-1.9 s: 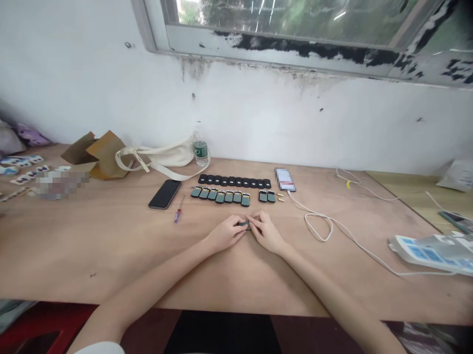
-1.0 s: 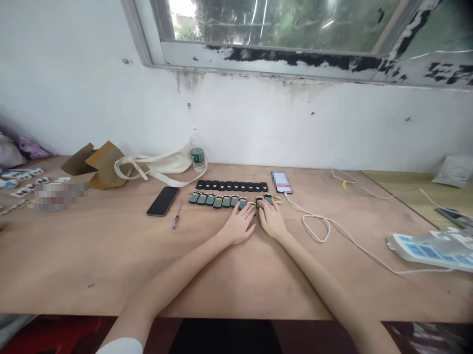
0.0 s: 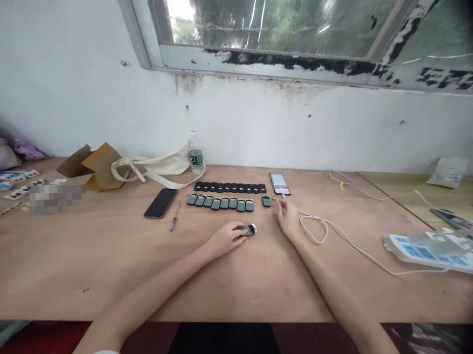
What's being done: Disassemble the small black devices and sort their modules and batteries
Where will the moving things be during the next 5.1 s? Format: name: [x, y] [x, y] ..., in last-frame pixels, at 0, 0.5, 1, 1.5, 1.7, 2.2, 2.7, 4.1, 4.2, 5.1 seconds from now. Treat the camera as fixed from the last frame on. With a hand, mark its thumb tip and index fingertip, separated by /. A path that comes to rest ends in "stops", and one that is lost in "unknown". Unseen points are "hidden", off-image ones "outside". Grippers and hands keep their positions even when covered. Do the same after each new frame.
small black module with grey screen: [249, 230] [242, 231] [242, 232] [240, 231] [242, 231] [241, 230] [241, 230] [258, 206] stops
small black module with grey screen: [266, 202] [266, 202] [266, 202] [266, 202] [266, 202] [266, 202] [266, 202] [257, 232] [256, 231] [238, 230]
small yellow battery: [276, 202] [248, 228] [247, 229] [247, 230] [246, 231] hidden hidden [259, 201] stops
small yellow battery: [274, 199] [274, 199] [274, 199] [274, 199] [274, 199] [274, 199] [274, 199] [274, 199] [274, 199] [244, 227]
left hand: [245, 237]/[248, 232] [240, 237]/[246, 233] [241, 237]/[246, 234] [241, 237]/[246, 234] [241, 237]/[246, 233] [241, 236]/[247, 232] [242, 236]/[247, 231] [250, 240]/[258, 226] [252, 243]/[261, 233] [235, 236]/[239, 237]
right hand: [277, 204]/[274, 203] [251, 224]/[243, 227] [247, 227]/[241, 222] [242, 235]/[240, 217] [250, 230]/[245, 219] [249, 236]/[242, 224] [252, 237]/[244, 231] [276, 212]/[271, 205] [276, 205]/[271, 200] [246, 223]/[245, 228]

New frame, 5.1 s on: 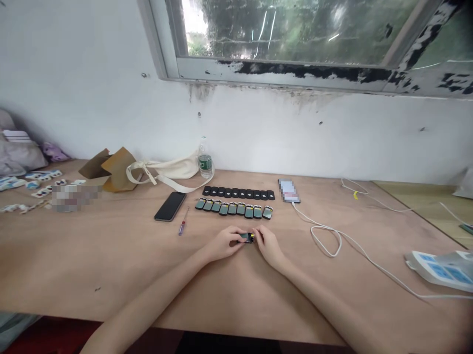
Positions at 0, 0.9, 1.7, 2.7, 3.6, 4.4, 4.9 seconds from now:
small black module with grey screen: [246, 237] [246, 239] [244, 237] [247, 237] [248, 239] [280, 217] [277, 214]
small yellow battery: [253, 235] hidden hidden [252, 238] [252, 237] [282, 213] hidden
left hand: [243, 244]/[246, 244] [245, 244]/[247, 244] [245, 243]/[247, 245] [245, 239]/[246, 231] [247, 238]/[245, 236] [239, 237]/[245, 236] [232, 221]/[235, 208]
right hand: [254, 230]/[253, 235] [250, 231]/[246, 236] [249, 240]/[243, 228] [252, 241]/[248, 233] [251, 238]/[250, 231] [278, 223]/[282, 206] [264, 225]/[264, 211]

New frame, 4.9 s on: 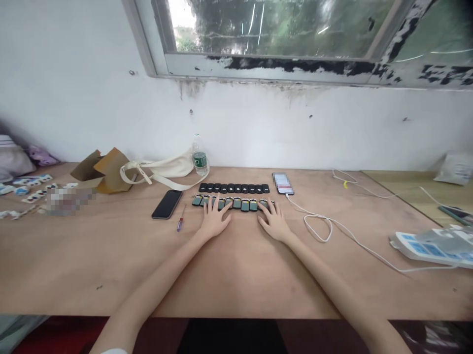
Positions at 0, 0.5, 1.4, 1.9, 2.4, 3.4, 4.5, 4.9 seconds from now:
small black module with grey screen: [197, 201] [197, 201] [197, 201] hidden hidden hidden [197, 219] [251, 233]
left hand: [229, 215]/[231, 202] [229, 215]/[230, 199] [221, 212]/[219, 198] [213, 209]/[211, 196] [216, 212]/[216, 200] [211, 208]/[212, 200] [225, 218]/[216, 206] [251, 248]/[259, 239]
right hand: [260, 217]/[259, 204] [258, 218]/[256, 205] [258, 222]/[253, 208] [258, 222]/[255, 207] [257, 223]/[254, 208] [257, 225]/[249, 222] [258, 225]/[249, 225] [256, 226]/[250, 227]

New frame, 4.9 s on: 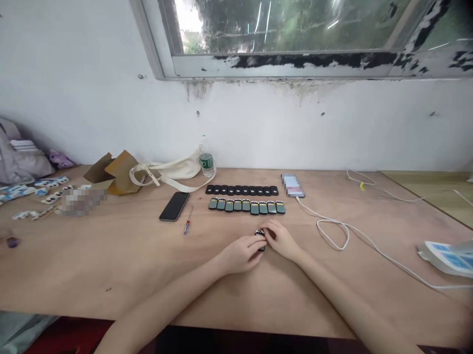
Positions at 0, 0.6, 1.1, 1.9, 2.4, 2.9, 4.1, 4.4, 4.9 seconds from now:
small black module with grey screen: [260, 239] [254, 238] [256, 238] [239, 217] [201, 205] [205, 203] stops
small black module with grey screen: [213, 204] [213, 204] [213, 204] [213, 204] [213, 204] [213, 204] [251, 237] stops
small yellow battery: hidden [259, 237] [261, 238] [285, 222] [298, 216] [292, 208] stops
small yellow battery: [214, 200] [214, 200] [214, 200] [214, 200] [214, 200] hidden [256, 237] stops
left hand: [261, 254]/[269, 245] [258, 245]/[258, 241] [257, 244]/[258, 243] [237, 223]/[238, 220] [204, 207]/[199, 206] [211, 206]/[209, 198] [252, 243]/[258, 240] stops
right hand: [266, 230]/[259, 231] [265, 233]/[261, 237] [264, 228]/[263, 236] [286, 223]/[285, 224] [299, 216]/[294, 216] [294, 211]/[287, 208] [260, 230]/[257, 236] [260, 225]/[258, 234] [263, 226]/[262, 234]

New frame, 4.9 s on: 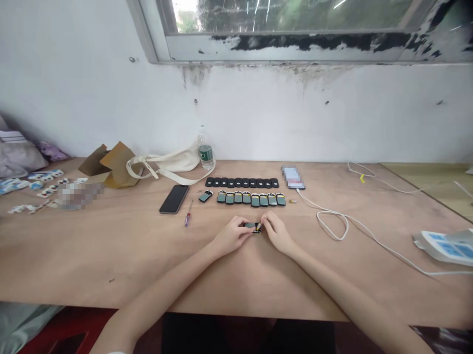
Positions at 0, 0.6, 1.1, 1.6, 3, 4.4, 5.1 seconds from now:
small black module with grey screen: [251, 227] [248, 224] [216, 198] [213, 198] stops
small black module with grey screen: [221, 197] [221, 197] [221, 197] [221, 197] [221, 197] [247, 222] [249, 222]
small yellow battery: [258, 228] [264, 225] [292, 205] stops
small yellow battery: [222, 193] [222, 193] hidden hidden hidden [252, 222] [256, 222]
left hand: [251, 233]/[257, 231] [246, 231]/[252, 227] [218, 202]/[219, 196] [216, 199]/[214, 197] [219, 202]/[214, 192] [246, 227]/[252, 226] [248, 228]/[253, 228]
right hand: [264, 218]/[263, 226] [267, 224]/[263, 224] [293, 207]/[291, 207] [293, 207]/[288, 206] [292, 208]/[287, 206] [258, 220]/[253, 223] [257, 213]/[259, 220]

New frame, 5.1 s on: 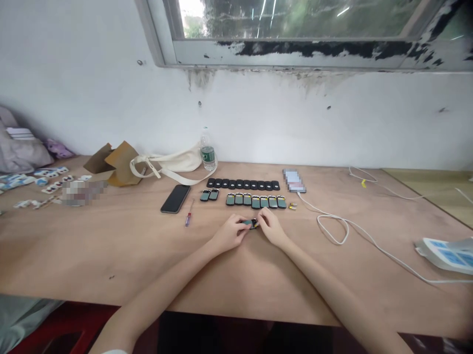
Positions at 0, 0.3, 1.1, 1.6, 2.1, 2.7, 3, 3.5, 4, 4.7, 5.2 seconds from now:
small black module with grey screen: [249, 223] [247, 223] [220, 202] [221, 198] stops
small black module with grey screen: [231, 199] [231, 199] [231, 199] [231, 199] [230, 199] [229, 212] [237, 217] [249, 224] [250, 224] [230, 209] [229, 200]
small yellow battery: [256, 223] [254, 223] [263, 241] [274, 224] [290, 208] [290, 208] [290, 207] [290, 207] [290, 207] [290, 207] hidden
small yellow battery: [231, 195] [231, 195] [231, 195] [231, 195] [234, 201] [238, 210] [240, 214] [253, 224] [255, 224] [271, 223] [291, 211]
left hand: [248, 229]/[253, 229] [246, 229]/[252, 227] [223, 207]/[221, 206] [226, 210]/[223, 198] [233, 217]/[236, 204] [231, 215]/[231, 213] [239, 222]/[241, 221] [247, 229]/[252, 230] [246, 230]/[253, 230] [237, 221]/[235, 210] [233, 215]/[231, 201]
right hand: [258, 215]/[259, 222] [255, 222]/[256, 225] [262, 244]/[262, 239] [275, 224]/[276, 227] [294, 210]/[291, 210] [285, 215]/[281, 214] [267, 225]/[261, 226] [260, 220]/[255, 225] [259, 216]/[258, 222] [272, 223]/[269, 223] [292, 213]/[290, 213]

